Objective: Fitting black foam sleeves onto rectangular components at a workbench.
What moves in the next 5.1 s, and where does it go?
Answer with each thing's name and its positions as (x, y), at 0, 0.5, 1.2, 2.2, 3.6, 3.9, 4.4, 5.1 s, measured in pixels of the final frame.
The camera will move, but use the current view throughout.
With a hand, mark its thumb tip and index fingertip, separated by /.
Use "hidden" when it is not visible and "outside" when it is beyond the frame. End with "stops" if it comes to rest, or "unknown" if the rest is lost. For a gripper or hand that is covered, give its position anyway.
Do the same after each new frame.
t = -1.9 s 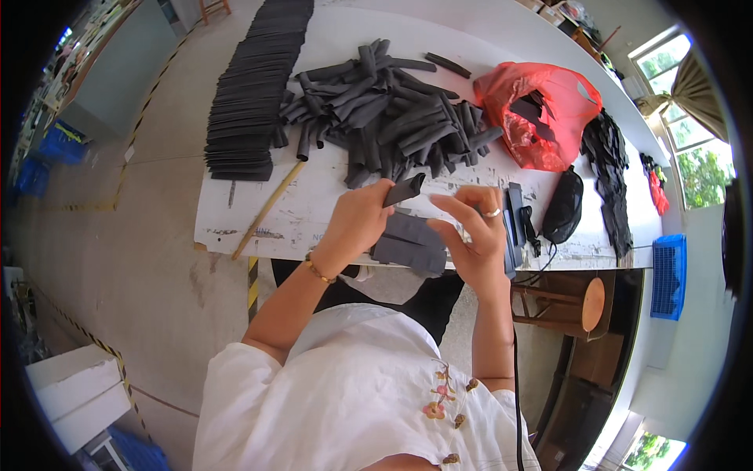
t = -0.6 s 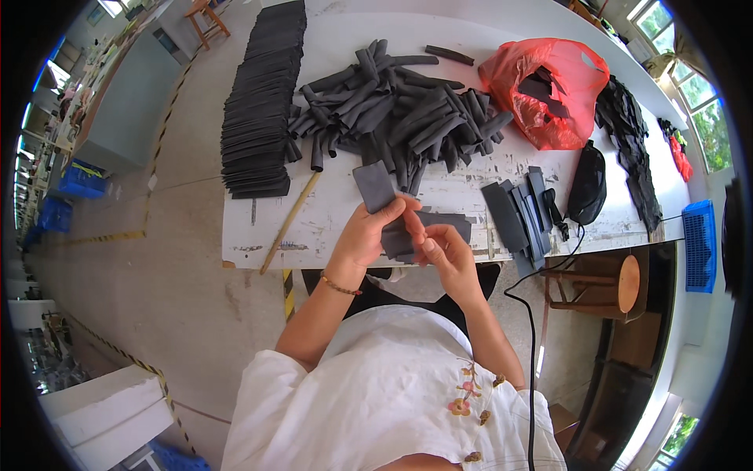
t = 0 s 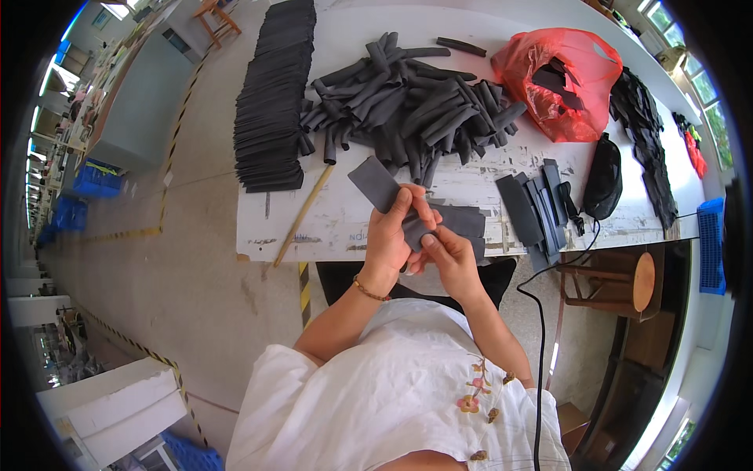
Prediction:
black foam sleeve: (389, 200) (387, 202) (390, 193) (419, 200) (446, 221) stops
black foam sleeve: hidden hidden hidden hidden (389, 147) (381, 152) (382, 177) (401, 174)
flat dark rectangular insert: hidden hidden hidden hidden (510, 200) (512, 201) (528, 190) (502, 196)
left hand: (402, 191)/(419, 193) (398, 191)/(419, 193) (387, 174)/(408, 177) (384, 187)/(400, 187) (382, 136)/(380, 138) (375, 148)/(373, 149) (378, 167)/(382, 167) (406, 176)/(407, 164)
right hand: (427, 236)/(415, 240) (428, 235)/(418, 243) (430, 226)/(436, 210) (457, 229)/(464, 220) (512, 221)/(520, 218) (515, 224)/(517, 224) (535, 209)/(539, 212) (502, 214)/(514, 207)

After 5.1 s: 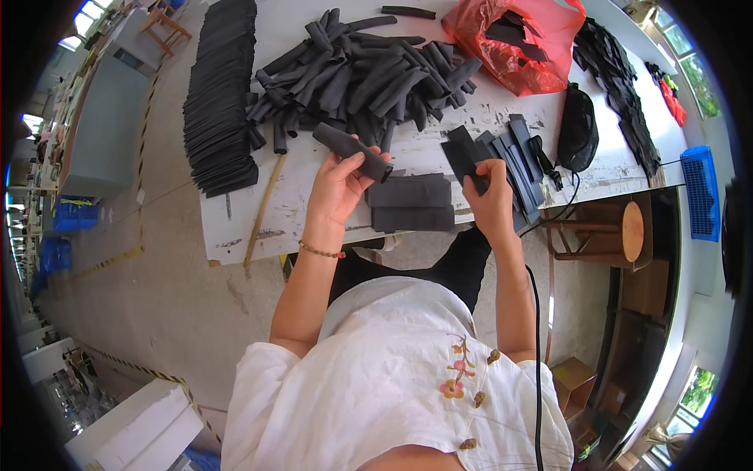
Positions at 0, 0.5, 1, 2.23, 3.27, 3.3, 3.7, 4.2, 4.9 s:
black foam sleeve: (352, 152) (353, 152) (349, 151) (314, 165) (345, 171) (346, 171) (346, 177) (353, 175) (361, 171)
flat dark rectangular insert: (465, 158) (417, 173) (413, 181) (391, 189) hidden hidden hidden hidden hidden
left hand: (356, 153)/(356, 140) (357, 152)/(361, 140) (352, 150)/(360, 140) (359, 153)/(377, 149) (331, 155)/(340, 147) (328, 156)/(333, 150) (321, 165)/(326, 155) (314, 160)/(327, 150) (308, 159)/(318, 151)
right hand: (467, 177)/(479, 169) (424, 198)/(439, 191) (420, 196)/(421, 170) (405, 208)/(407, 193) (402, 200)/(408, 193) (403, 200)/(409, 193) (409, 203)/(411, 196) (408, 200)/(411, 192) (408, 163)/(413, 161)

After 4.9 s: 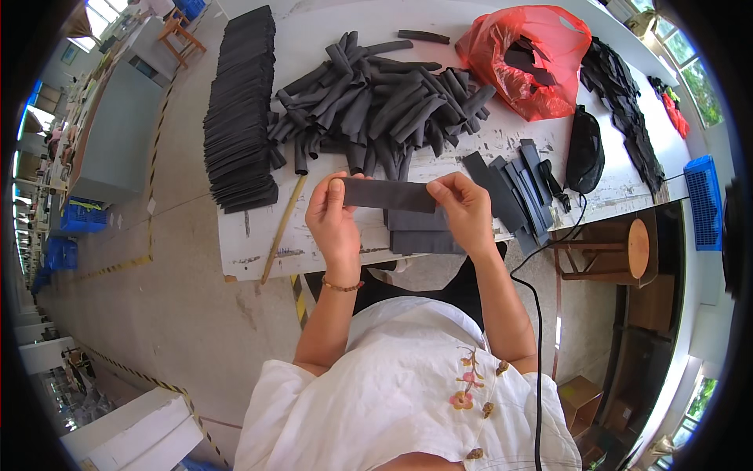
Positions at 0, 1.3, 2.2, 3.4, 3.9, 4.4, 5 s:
black foam sleeve: (388, 195) (435, 230) (419, 241) stops
black foam sleeve: hidden hidden (347, 167) (361, 169) (359, 173) stops
flat dark rectangular insert: hidden hidden (476, 182) (432, 198) (422, 205) (425, 208) (418, 208)
flat dark rectangular insert: hidden hidden (498, 176) (442, 178) stops
left hand: (334, 181)/(344, 173) (390, 212)/(391, 208) (353, 166)/(347, 168) (359, 165)/(373, 159) (363, 171)/(375, 162) (360, 171)/(372, 164) (357, 171)/(369, 165)
right hand: (429, 188)/(433, 186) (470, 222)/(468, 223) (488, 208)/(490, 206) (438, 218)/(461, 213) (429, 227)/(437, 192) (432, 222)/(438, 197) (420, 230)/(432, 203)

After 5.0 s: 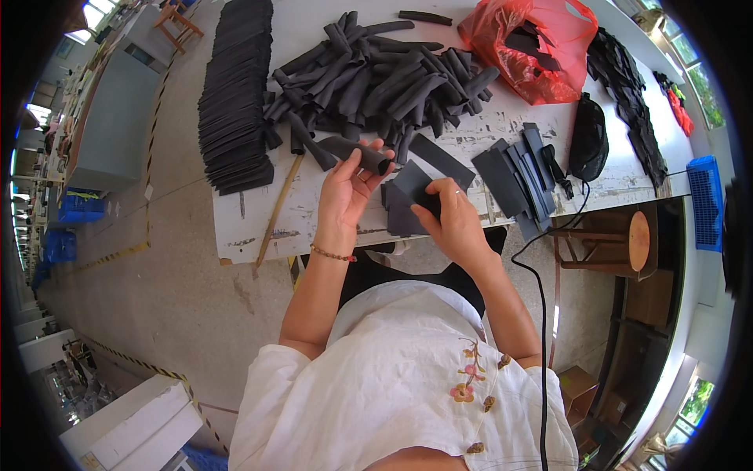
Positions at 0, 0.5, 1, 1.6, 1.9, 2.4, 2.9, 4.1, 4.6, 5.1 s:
black foam sleeve: (356, 153) (365, 159) (356, 160) (343, 170) (356, 168) (369, 168) (369, 167) (385, 178) (404, 175) (404, 175)
flat dark rectangular insert: (418, 187) (405, 177) (408, 178) (409, 189) hidden hidden hidden hidden hidden hidden
left hand: (355, 149)/(367, 144) (363, 154)/(375, 144) (369, 160)/(371, 139) (368, 156)/(383, 149) (390, 162)/(405, 156) (362, 149)/(381, 139) (357, 148)/(377, 138) (343, 155)/(355, 149) (346, 151)/(363, 145) (377, 169)/(380, 176)
right hand: (419, 211)/(432, 183) (424, 192)/(420, 175) (403, 196)/(407, 162) (415, 209)/(419, 193) (411, 203)/(414, 191) (421, 191)/(424, 185) (418, 195)/(420, 189) (431, 176)/(434, 169) (442, 194)/(442, 184) (451, 185)/(446, 179)

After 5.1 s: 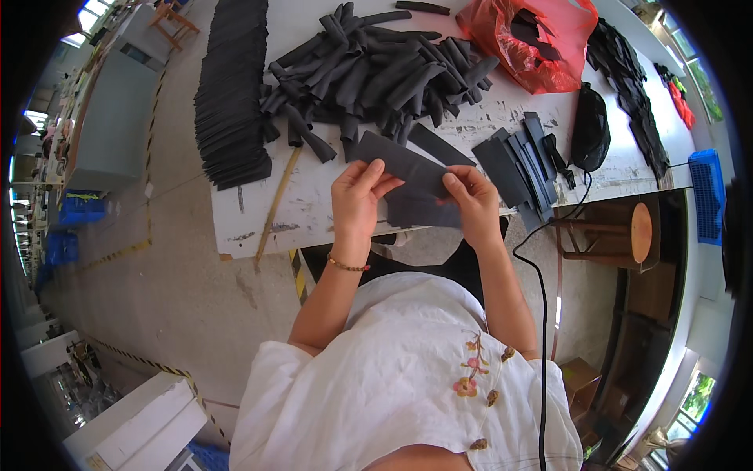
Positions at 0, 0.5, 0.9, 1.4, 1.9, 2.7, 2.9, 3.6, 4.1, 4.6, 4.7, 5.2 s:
black foam sleeve: (404, 165) (428, 187) (425, 186) (425, 186) hidden hidden hidden hidden hidden hidden hidden hidden
black foam sleeve: (309, 135) (309, 135) (309, 135) (330, 147) (344, 148) (333, 156) (335, 157) (343, 166) (343, 165) (340, 165) stops
flat dark rectangular insert: (441, 147) (441, 147) (434, 141) (478, 126) (417, 177) (390, 177) (397, 185) hidden hidden hidden hidden hidden
left hand: (376, 159)/(379, 166) (302, 139)/(302, 144) (302, 133)/(300, 138) (329, 143)/(334, 142) (344, 138)/(351, 140) (366, 147)/(363, 137) (377, 150)/(387, 146) (377, 147)/(388, 147) (368, 146)/(388, 138) (366, 147)/(385, 139) (367, 147)/(385, 139) (353, 144)/(377, 129)
right hand: (452, 175)/(447, 168) (466, 186)/(466, 180) (438, 150)/(450, 138) (484, 141)/(492, 118) (418, 193)/(425, 170) (396, 191)/(398, 157) (402, 201)/(402, 174) (417, 194)/(419, 183) (414, 185)/(415, 178) (409, 184)/(409, 179) (408, 183)/(409, 178) (395, 185)/(401, 177)

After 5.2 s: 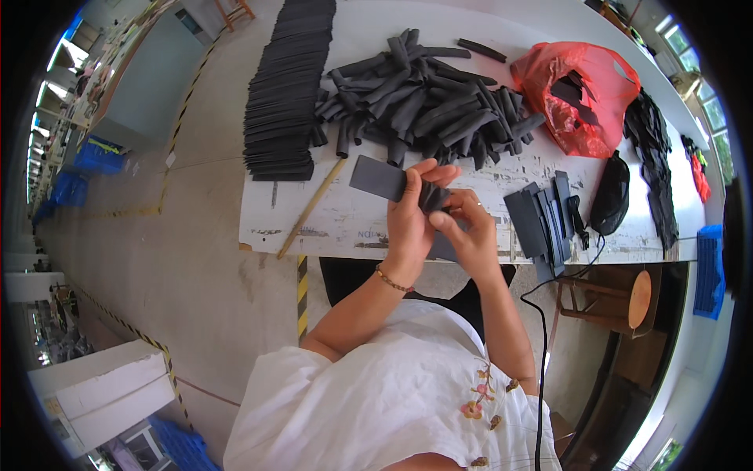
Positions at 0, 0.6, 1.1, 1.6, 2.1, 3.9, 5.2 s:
black foam sleeve: (398, 185) (425, 181) (442, 191) (460, 244) (461, 248) (461, 248) hidden
black foam sleeve: (416, 161) (416, 161) (416, 161) (416, 161) (416, 161) (435, 155) (429, 173)
flat dark rectangular insert: hidden hidden hidden hidden (522, 218) (482, 209) (459, 207)
left hand: (407, 171)/(430, 162) (387, 165)/(415, 153) (402, 177)/(408, 178) (413, 218)/(412, 223) (401, 200)/(394, 200) (419, 153)/(420, 152) (445, 179)/(435, 159)
right hand: (434, 217)/(441, 211) (461, 197)/(462, 199) (478, 216)/(474, 206) (484, 243)/(484, 241) (499, 243)/(507, 242) (474, 225)/(492, 216) (448, 217)/(468, 185)

